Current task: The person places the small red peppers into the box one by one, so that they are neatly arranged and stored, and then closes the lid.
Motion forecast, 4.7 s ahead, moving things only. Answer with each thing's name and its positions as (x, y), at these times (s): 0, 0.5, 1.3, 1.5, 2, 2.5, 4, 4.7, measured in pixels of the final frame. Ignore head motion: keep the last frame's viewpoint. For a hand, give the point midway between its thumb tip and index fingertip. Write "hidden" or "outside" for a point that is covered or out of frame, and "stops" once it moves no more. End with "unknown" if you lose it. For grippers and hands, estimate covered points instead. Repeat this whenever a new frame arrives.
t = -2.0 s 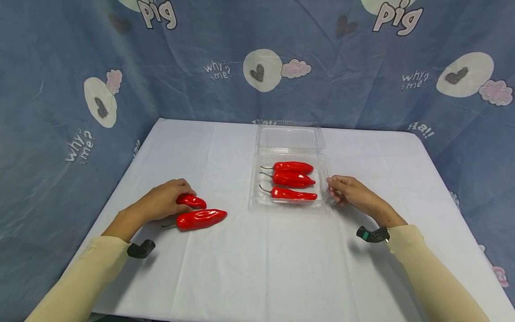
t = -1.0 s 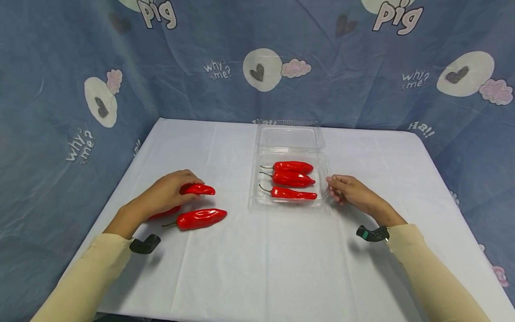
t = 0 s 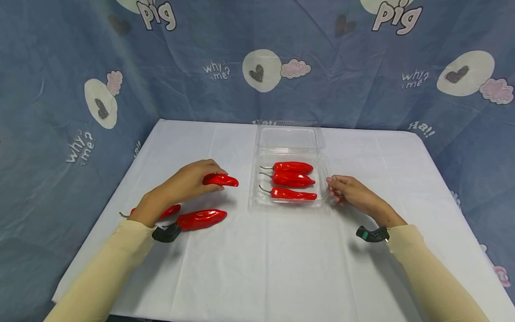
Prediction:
small red pepper: (219, 180) (240, 175) (268, 172) (275, 170) (284, 168) (293, 166) (304, 167) (302, 170)
left hand: (218, 184) (239, 180) (267, 177) (271, 176) (278, 172) (288, 171) (299, 172) (297, 173)

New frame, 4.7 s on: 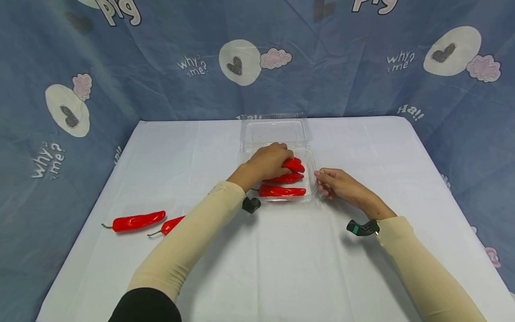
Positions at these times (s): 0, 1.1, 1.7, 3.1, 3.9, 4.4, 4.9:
plump red pepper: (171, 224) (171, 224) (171, 224) (171, 224) (162, 238) stops
left hand: (283, 169) (276, 166) (256, 164) (200, 208) (193, 222) stops

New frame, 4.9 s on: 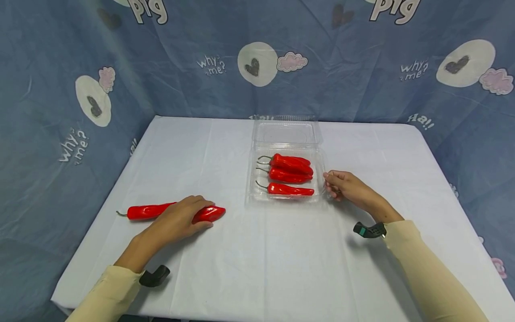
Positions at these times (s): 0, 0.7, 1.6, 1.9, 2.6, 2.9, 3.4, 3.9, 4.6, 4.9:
plump red pepper: (202, 215) (204, 212) (209, 205) (212, 201) (231, 187) (243, 182) (262, 177) (277, 175) (292, 174) (297, 174)
left hand: (206, 217) (208, 214) (211, 207) (213, 202) (233, 189) (245, 186) (261, 182) (274, 180) (289, 178) (296, 177)

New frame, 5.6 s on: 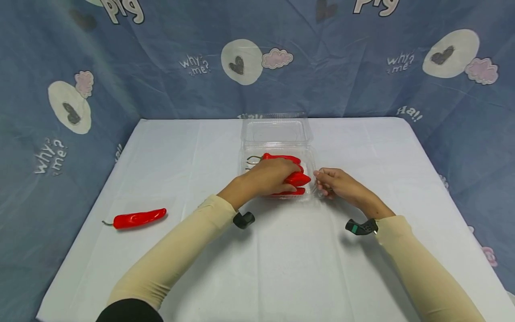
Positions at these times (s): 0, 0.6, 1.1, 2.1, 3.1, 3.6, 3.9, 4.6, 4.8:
left hand: (289, 181) (286, 182) (286, 181) (259, 178) (211, 186) (188, 195) (171, 202) (151, 213) (147, 215)

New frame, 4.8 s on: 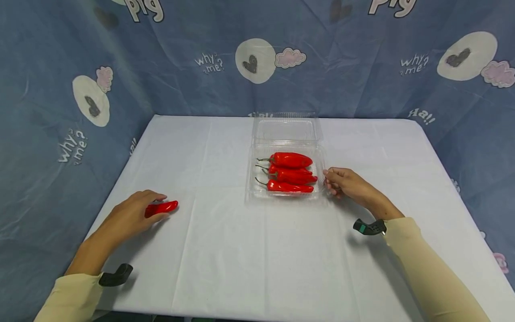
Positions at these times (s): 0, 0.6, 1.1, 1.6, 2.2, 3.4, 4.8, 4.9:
long red pepper: (155, 208) (157, 208) (161, 205) (168, 203) (184, 199) (222, 184) (292, 182) (295, 182)
left hand: (160, 207) (159, 208) (163, 206) (170, 204) (185, 200) (225, 186) (291, 185) (294, 185)

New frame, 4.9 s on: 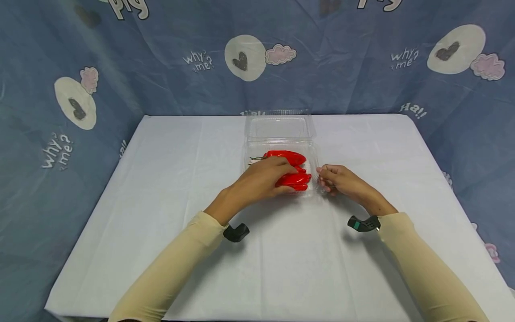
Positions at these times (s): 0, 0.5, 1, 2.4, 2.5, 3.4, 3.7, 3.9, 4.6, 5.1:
long red pepper: (287, 181) (299, 183) (295, 182) (288, 183) stops
clear plastic box lid: (279, 126) (279, 126) (279, 126) (279, 126) (279, 126) (279, 126) (279, 128) (280, 128) (279, 113) (277, 116)
left hand: (287, 183) (296, 185) (295, 184) (270, 162) (266, 158) (236, 124) (241, 128) (241, 130) (237, 123) (234, 133)
right hand: (311, 177) (312, 177) (311, 177) (310, 177) (310, 177) (313, 194) stops

